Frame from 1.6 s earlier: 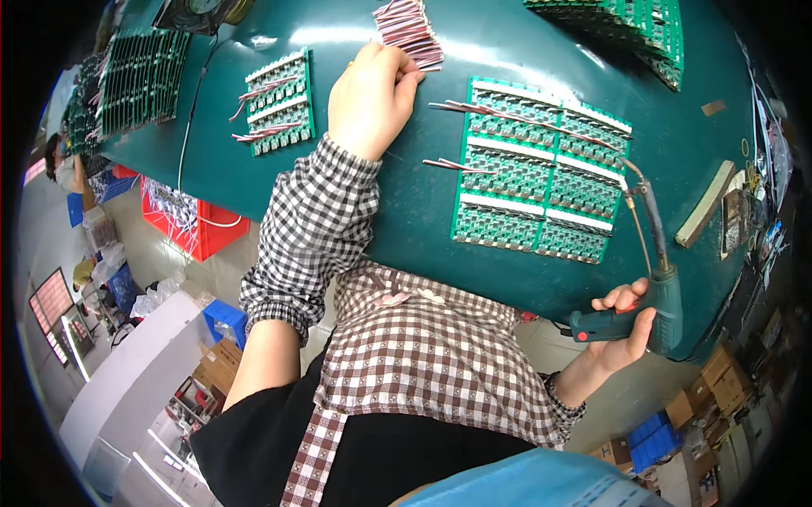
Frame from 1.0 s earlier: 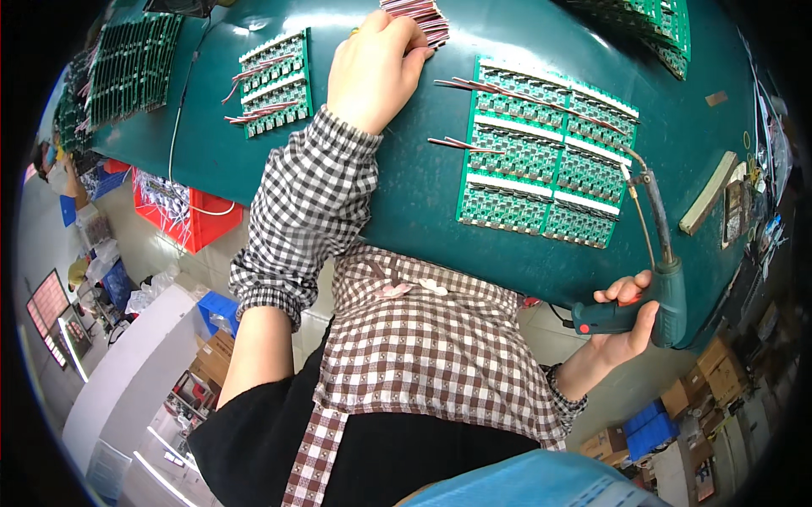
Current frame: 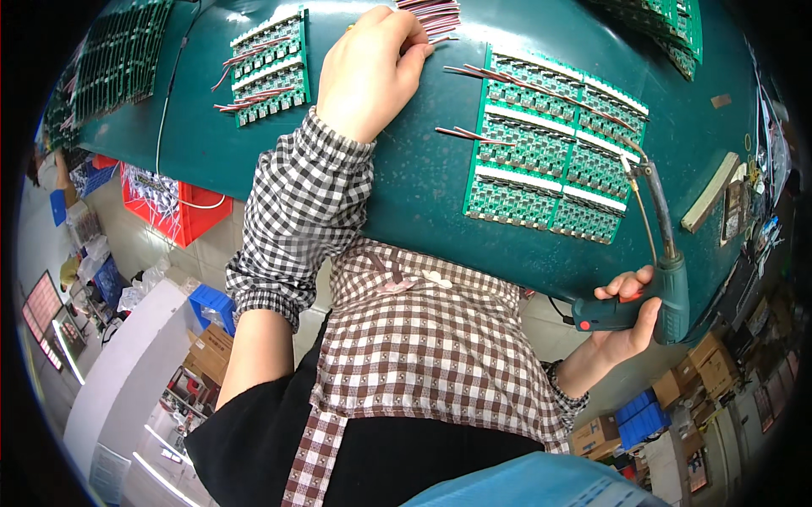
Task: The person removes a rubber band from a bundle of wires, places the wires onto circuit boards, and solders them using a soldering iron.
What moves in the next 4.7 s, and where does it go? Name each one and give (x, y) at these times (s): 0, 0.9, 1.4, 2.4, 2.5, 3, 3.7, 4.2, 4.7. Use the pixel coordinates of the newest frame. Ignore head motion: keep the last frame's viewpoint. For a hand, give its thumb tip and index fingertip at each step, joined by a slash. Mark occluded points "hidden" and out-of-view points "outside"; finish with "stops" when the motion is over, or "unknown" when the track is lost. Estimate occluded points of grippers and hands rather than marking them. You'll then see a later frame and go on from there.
green soldering gun: hidden (666, 275) (666, 277) (649, 283) (646, 281) (622, 277) (623, 280) (614, 275) (610, 273)
small bunch of thin wires: (438, 41) (435, 53) (442, 72) (509, 144) (510, 143) (514, 146) (517, 144) (517, 145) hidden
left hand: (431, 49)/(423, 38) (427, 53)/(421, 44) (435, 71)/(429, 64) (514, 145)/(512, 139) stops

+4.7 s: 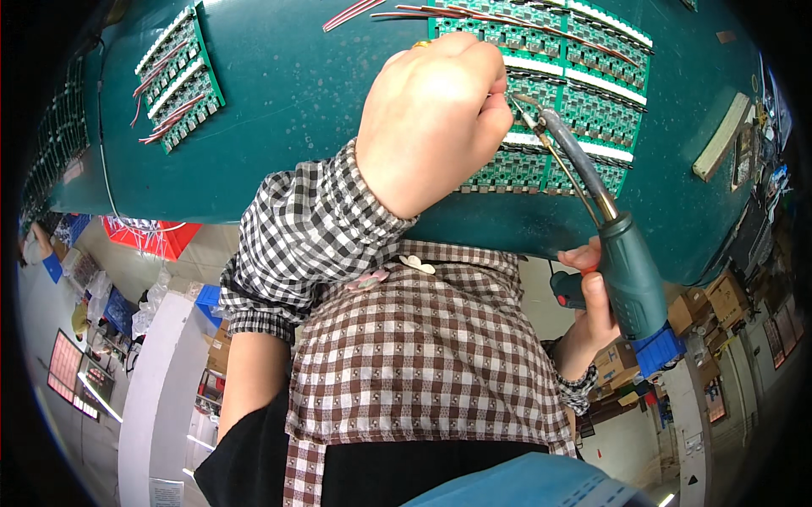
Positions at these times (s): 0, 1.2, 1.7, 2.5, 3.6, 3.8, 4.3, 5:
green soldering gun: (619, 240) (618, 237) (624, 242) (619, 236) (623, 238) (647, 253) (732, 261) (679, 244)
right hand: (587, 275)/(601, 233) (583, 274)/(599, 232) (590, 278)/(607, 236) (583, 277)/(597, 234) (590, 276)/(603, 236) (621, 283)/(626, 243) (719, 252)/(717, 246) (673, 271)/(655, 239)

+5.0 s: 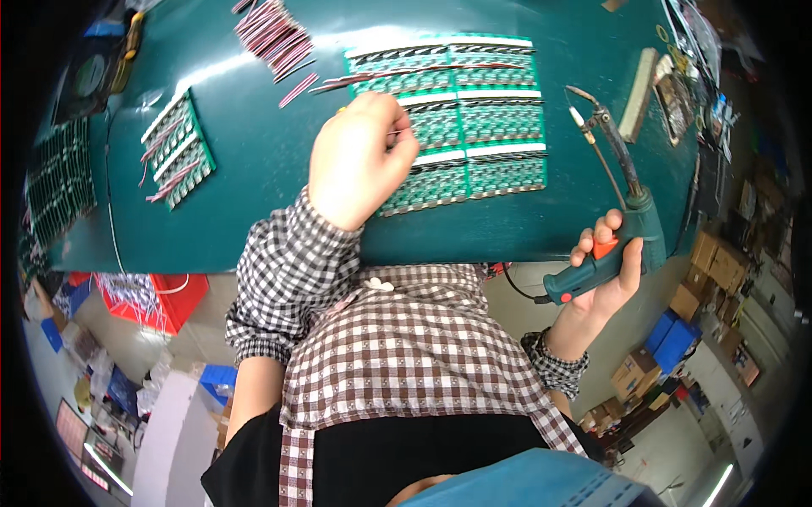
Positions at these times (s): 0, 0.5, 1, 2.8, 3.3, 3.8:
green soldering gun: (639, 213) (594, 198) (573, 204) (552, 218) (550, 220) (559, 224)
small bunch of thin wires: (395, 133) (366, 139) (333, 146) hidden hidden hidden
left hand: (404, 136)/(397, 130) (420, 141)/(416, 117) (427, 120)/(444, 122) (404, 133)/(398, 131) unknown
right hand: (642, 241)/(614, 218) (603, 232)/(565, 212) (577, 247)/(543, 217) (533, 254)/(533, 230) (529, 255)/(532, 228) (537, 259)/(539, 230)

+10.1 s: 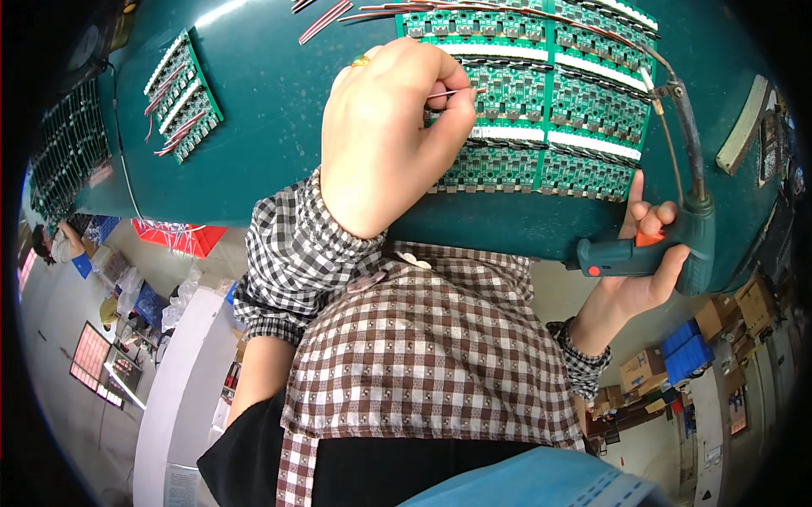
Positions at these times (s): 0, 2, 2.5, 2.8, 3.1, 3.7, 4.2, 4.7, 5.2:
green soldering gun: (695, 221) (623, 250) (634, 254) (660, 250) (691, 249) (698, 246) (702, 250) (699, 250) (695, 253)
small bunch of thin wires: (447, 94) (472, 97) (472, 97) (469, 97) (431, 93) stops
small bunch of red, white and black wires: (317, 31) (317, 31) (317, 31) (317, 31) (317, 31) (335, 17) (344, 21) (345, 37) (336, 80)
left hand: (457, 92)/(453, 86) (472, 95)/(468, 92) (473, 93)/(466, 92) (470, 95)/(464, 93) (370, 62)/(347, 41) (330, 37)/(314, 36) (332, 28)/(315, 28) (325, 44)/(309, 45) (321, 88)/(306, 86)
right hand: (687, 255)/(669, 209) (586, 286)/(595, 258) (598, 291)/(607, 252) (632, 286)/(628, 245) (670, 283)/(659, 231) (678, 282)/(664, 234) (684, 284)/(669, 235) (682, 282)/(665, 234) (678, 285)/(663, 239)

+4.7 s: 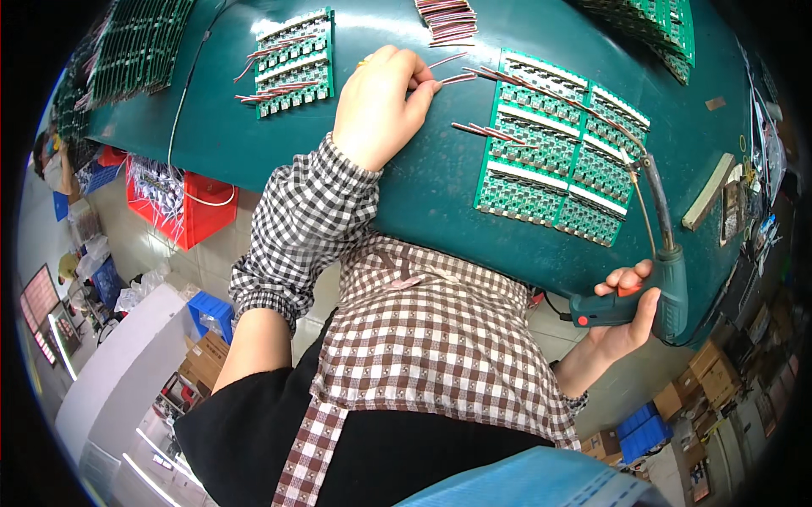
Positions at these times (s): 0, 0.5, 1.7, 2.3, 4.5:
green soldering gun: (667, 269) (665, 274) (653, 287) (644, 275) (621, 272)
small bunch of red, white and black wires: (444, 81) (427, 109) (509, 129) (533, 149) hidden
left hand: (428, 80)/(417, 75) (414, 110)/(404, 104) (530, 135)/(524, 130) (533, 147)/(535, 143) (531, 150)/(534, 144)
right hand: (657, 292)/(641, 263) (654, 297)/(639, 269) (641, 311)/(633, 277) (628, 300)/(625, 270) (597, 296)/(606, 274)

